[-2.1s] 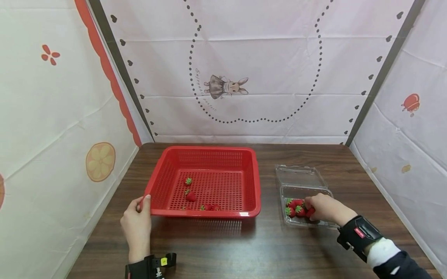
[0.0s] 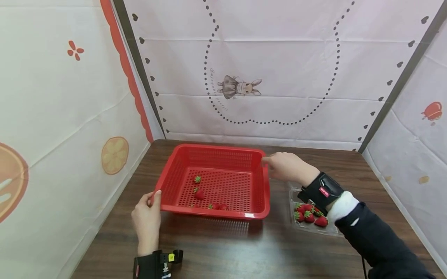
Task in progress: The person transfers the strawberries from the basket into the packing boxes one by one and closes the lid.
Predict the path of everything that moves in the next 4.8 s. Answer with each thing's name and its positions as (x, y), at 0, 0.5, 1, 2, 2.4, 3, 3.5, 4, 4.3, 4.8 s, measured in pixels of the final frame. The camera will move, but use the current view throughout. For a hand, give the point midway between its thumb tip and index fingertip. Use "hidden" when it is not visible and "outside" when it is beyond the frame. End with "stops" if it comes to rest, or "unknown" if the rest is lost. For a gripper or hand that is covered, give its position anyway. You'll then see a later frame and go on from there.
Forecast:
red strawberry: (215, 206) (215, 206) (215, 206) (212, 205) (212, 205) (212, 203) (219, 188) (241, 172) (257, 168) (305, 174)
right hand: (255, 172) (224, 182) (206, 200) (202, 209) (204, 211) (204, 209) (210, 193) (231, 176) (247, 172) (289, 177)

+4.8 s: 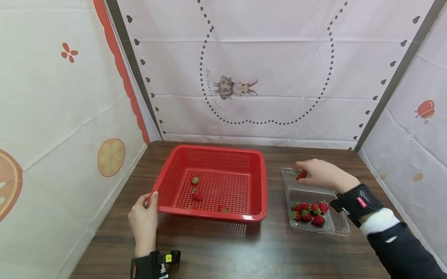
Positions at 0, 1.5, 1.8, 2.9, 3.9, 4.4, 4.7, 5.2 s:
red strawberry: (301, 174) (332, 212) (332, 215) (330, 215) stops
right hand: (286, 177) (316, 214) (316, 216) (316, 215) (292, 172) (256, 163) (238, 161) (211, 168)

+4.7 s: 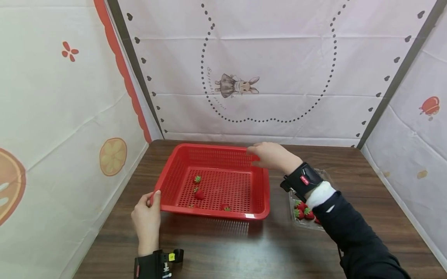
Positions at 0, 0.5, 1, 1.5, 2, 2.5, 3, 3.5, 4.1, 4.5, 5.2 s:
red strawberry: (197, 180) (197, 180) (197, 180) (197, 180) (196, 181) (197, 182) (197, 182) (199, 180) (206, 170) (218, 163) (255, 157)
right hand: (240, 160) (212, 166) (198, 174) (188, 180) (186, 185) (186, 186) (186, 180) (190, 182) (198, 171) (208, 165) (242, 159)

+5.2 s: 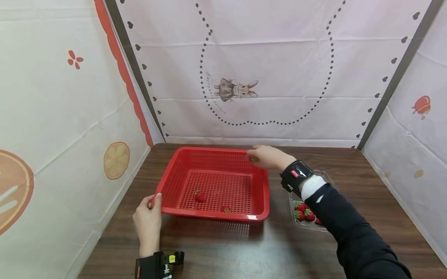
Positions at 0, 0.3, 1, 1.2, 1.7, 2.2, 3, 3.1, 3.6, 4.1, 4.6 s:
red strawberry: (254, 159) (274, 159) (306, 183) (308, 191) (313, 201) (313, 207) (310, 210) stops
right hand: (241, 162) (262, 163) (292, 186) (293, 194) (297, 206) (299, 210) (295, 210) (295, 210) (294, 208) (295, 204) (287, 183)

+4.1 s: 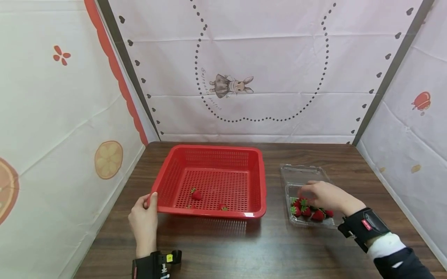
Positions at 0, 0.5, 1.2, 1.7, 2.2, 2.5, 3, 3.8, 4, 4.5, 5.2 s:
red strawberry: (223, 207) (223, 207) (223, 207) (223, 207) (223, 207) (223, 207) (216, 205) (215, 206) (215, 206) (216, 196) (244, 166)
right hand: (291, 198) (283, 178) (254, 159) (230, 170) (211, 193) (207, 200) (206, 206) (213, 210) (214, 209) (212, 202) (235, 173)

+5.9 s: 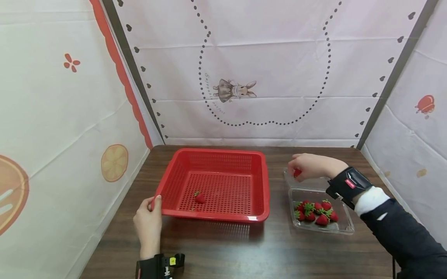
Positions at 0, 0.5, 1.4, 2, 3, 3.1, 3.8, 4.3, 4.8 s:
red strawberry: (297, 173) (311, 193) (313, 204) (317, 210) stops
right hand: (285, 179) (298, 197) (299, 207) (300, 199) (239, 167) (233, 167) (203, 185) (189, 195) (189, 199)

